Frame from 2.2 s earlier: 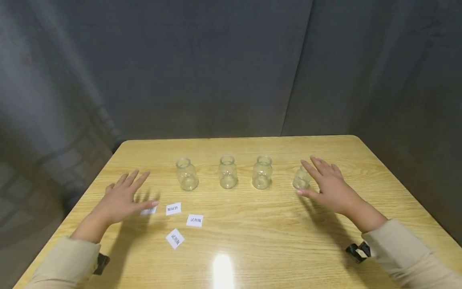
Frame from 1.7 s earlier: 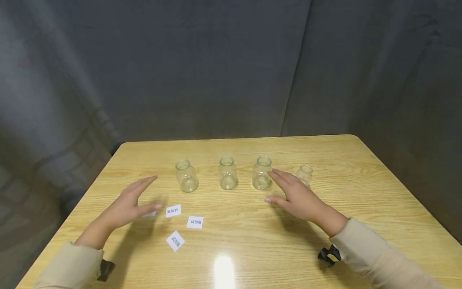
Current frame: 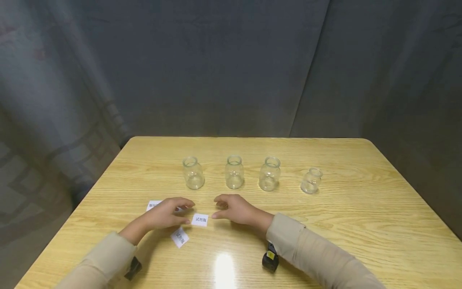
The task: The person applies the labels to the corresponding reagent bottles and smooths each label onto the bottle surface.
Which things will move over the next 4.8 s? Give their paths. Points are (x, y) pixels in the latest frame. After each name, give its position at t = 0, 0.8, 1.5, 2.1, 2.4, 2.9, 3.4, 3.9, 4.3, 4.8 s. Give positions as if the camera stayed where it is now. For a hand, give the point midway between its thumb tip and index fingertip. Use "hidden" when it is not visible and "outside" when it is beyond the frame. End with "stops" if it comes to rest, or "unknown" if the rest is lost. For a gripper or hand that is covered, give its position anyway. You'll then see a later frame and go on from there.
white printed label: (200, 220) (200, 220) (201, 219) (202, 216) (204, 214) (206, 207) (216, 201) (221, 198) (222, 199) (224, 200)
left hand: (193, 216) (197, 218) (197, 220) (198, 216) (199, 212) (203, 205) (210, 200) (215, 195) (216, 197) (217, 200)
right hand: (214, 210) (205, 220) (205, 224) (208, 217) (209, 213) (211, 205) (217, 200) (223, 196) stops

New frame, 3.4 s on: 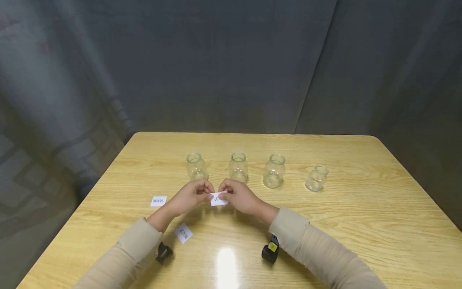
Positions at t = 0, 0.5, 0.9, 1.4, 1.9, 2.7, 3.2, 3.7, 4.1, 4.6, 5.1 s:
white printed label: (219, 198) (225, 195) (226, 196) (228, 197) (228, 195) (225, 196) (225, 197) (226, 198) (228, 201) (227, 203) (227, 205)
left hand: (214, 197) (219, 192) (220, 194) (221, 197) (220, 195) (226, 198) (228, 201) (228, 200) (225, 201) (222, 202) (221, 203)
right hand: (221, 197) (227, 193) (228, 194) (229, 195) (232, 191) (227, 199) (227, 201) (228, 201) (230, 200) (229, 202) (230, 205)

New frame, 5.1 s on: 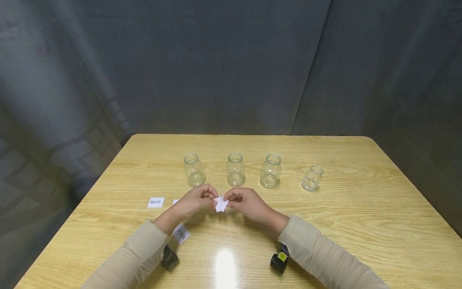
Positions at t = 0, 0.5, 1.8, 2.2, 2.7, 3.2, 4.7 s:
white printed label: (224, 205) (221, 204) (225, 202) (224, 202) (221, 202) (215, 199) (200, 184)
blank label backing paper: (219, 205) (216, 206) (216, 219) stops
left hand: (218, 203) (218, 204) (213, 209) (216, 206) (216, 204) (212, 200) (195, 185)
right hand: (227, 205) (228, 204) (228, 197) (226, 196) (223, 196) (221, 197) (206, 182)

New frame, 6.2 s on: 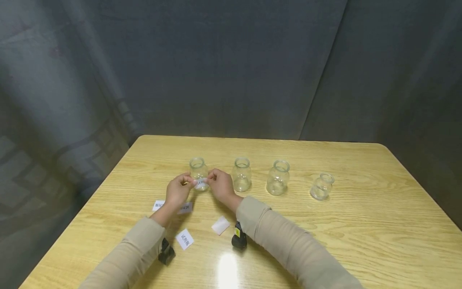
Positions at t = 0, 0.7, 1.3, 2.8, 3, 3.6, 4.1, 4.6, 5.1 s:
left hand: (196, 184) (194, 184) (195, 178) (196, 179) (195, 179) (188, 186) (185, 196) (181, 205) (182, 208)
right hand: (207, 181) (206, 173) (206, 176) (208, 177) (209, 177) (210, 187) (200, 199) (192, 207) (189, 208)

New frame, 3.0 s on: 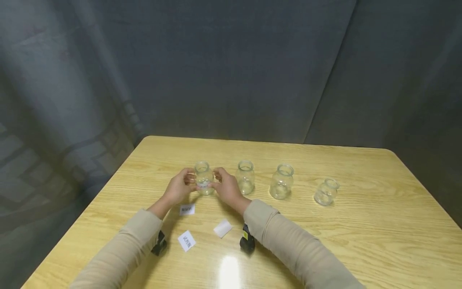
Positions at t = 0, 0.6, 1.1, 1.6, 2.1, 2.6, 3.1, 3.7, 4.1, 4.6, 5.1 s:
white printed label: (188, 210) (188, 210) (188, 210) (188, 210) (188, 209) (188, 209) (188, 209) (189, 209) (192, 209) (195, 206) (204, 200)
left hand: (198, 181) (191, 188) (188, 197) (184, 206) (185, 209) (186, 210) (187, 211) (187, 209) (189, 207) (192, 204) (200, 200)
right hand: (212, 179) (213, 189) (202, 201) (194, 209) (191, 210) (192, 211) (193, 213) (196, 210) (199, 207) (202, 204) (209, 199)

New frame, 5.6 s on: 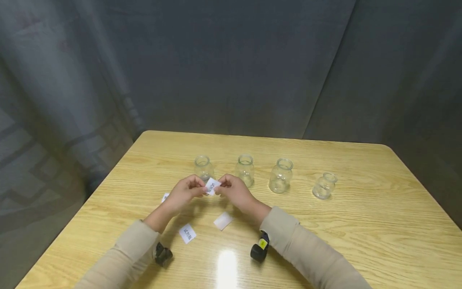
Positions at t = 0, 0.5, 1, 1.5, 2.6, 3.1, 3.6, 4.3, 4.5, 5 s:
white printed label: (212, 186) (219, 188) (226, 190) (232, 195) (235, 198) (230, 198) (232, 200) (236, 202) stops
left hand: (208, 190) (214, 192) (220, 189) (225, 191) (229, 197) (231, 197) (234, 199) (230, 200) (230, 201) (231, 205)
right hand: (217, 190) (223, 186) (229, 189) (234, 190) (239, 191) (235, 199) (233, 202) (238, 203) (239, 205) (246, 200)

